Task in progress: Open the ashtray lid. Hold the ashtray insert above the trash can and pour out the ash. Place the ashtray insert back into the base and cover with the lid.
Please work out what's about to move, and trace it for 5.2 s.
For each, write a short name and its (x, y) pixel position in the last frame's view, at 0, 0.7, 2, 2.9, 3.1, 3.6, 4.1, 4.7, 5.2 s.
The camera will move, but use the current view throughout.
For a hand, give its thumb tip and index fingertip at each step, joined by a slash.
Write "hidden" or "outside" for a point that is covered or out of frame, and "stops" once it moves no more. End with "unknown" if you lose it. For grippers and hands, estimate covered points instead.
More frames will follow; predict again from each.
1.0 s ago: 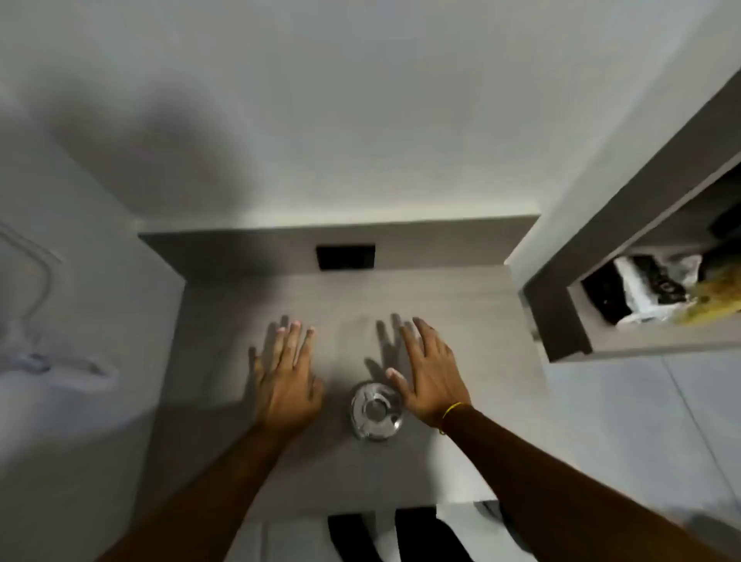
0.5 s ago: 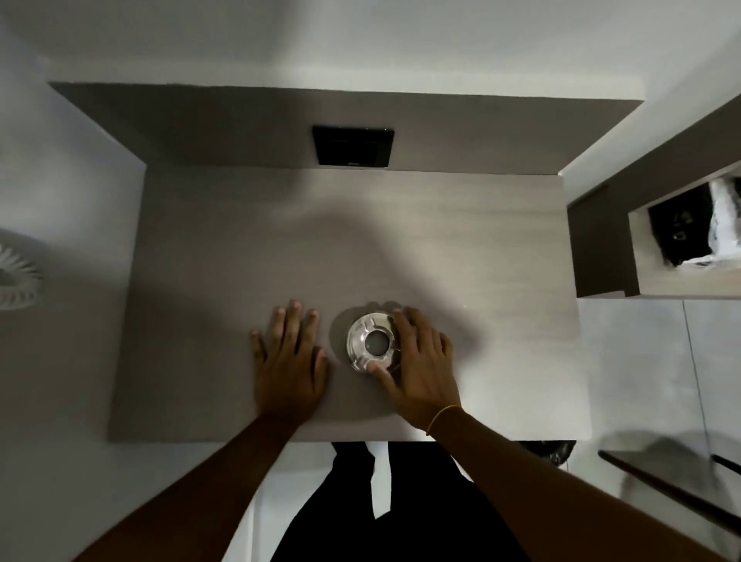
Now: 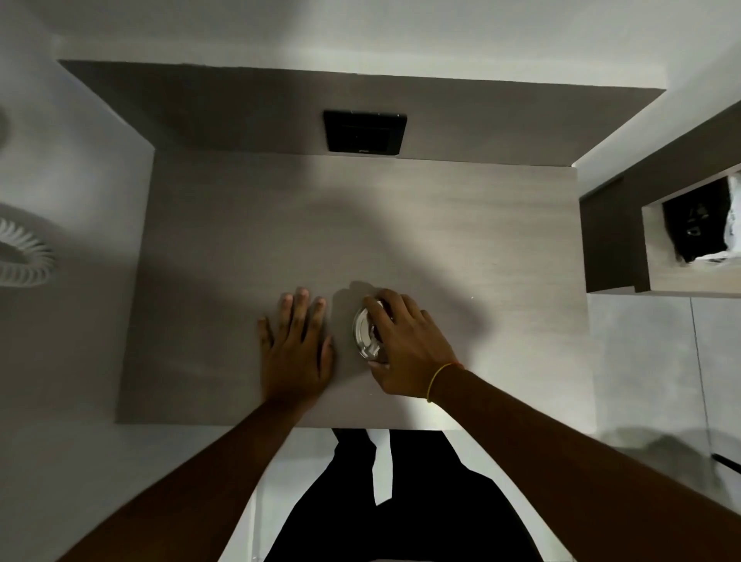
metal ashtray lid with center hole: (373, 330) (449, 322) (444, 323) (444, 323) (444, 323) (444, 323) (444, 323) (444, 323) hidden
round metal ashtray bowl: hidden (383, 331) (683, 418) (559, 426) (557, 425) (554, 423) (553, 420) (628, 472) (550, 343)
left hand: (326, 338)/(315, 301) (324, 339)/(314, 301) (641, 377)/(676, 342) (508, 444)/(536, 425) (507, 448)/(538, 430) (502, 444)/(533, 423) (512, 444)/(545, 423) (612, 486)/(662, 465) (545, 326)/(539, 272)
right hand: (373, 366)/(371, 301) (436, 349)/(461, 295) (704, 449)/(733, 431) (577, 434)/(585, 411) (569, 431)/(572, 397) (566, 435)/(574, 405) (567, 434)/(572, 410) (631, 493)/(643, 481) (582, 362)/(581, 331)

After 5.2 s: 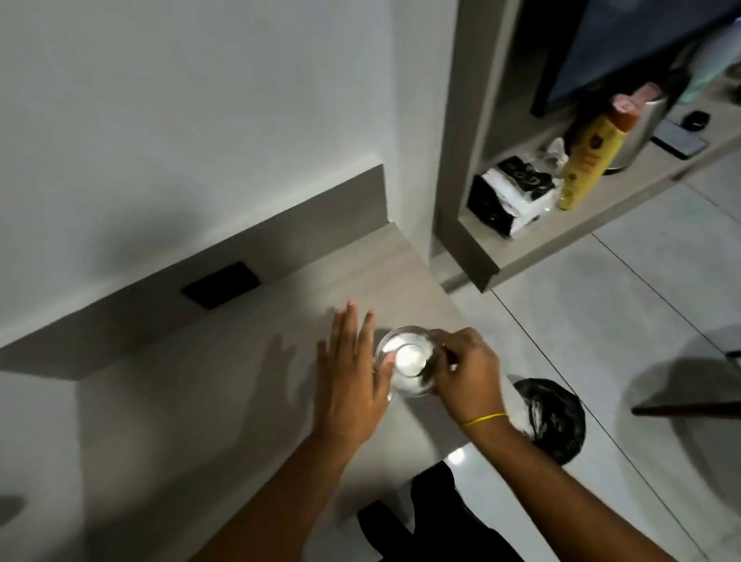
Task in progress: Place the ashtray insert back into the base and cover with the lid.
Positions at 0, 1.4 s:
round metal ashtray bowl: (409, 360) (316, 408)
left hand: (388, 352)/(368, 316) (297, 454)/(272, 428)
right hand: (441, 361)/(428, 338) (366, 423)/(353, 376)

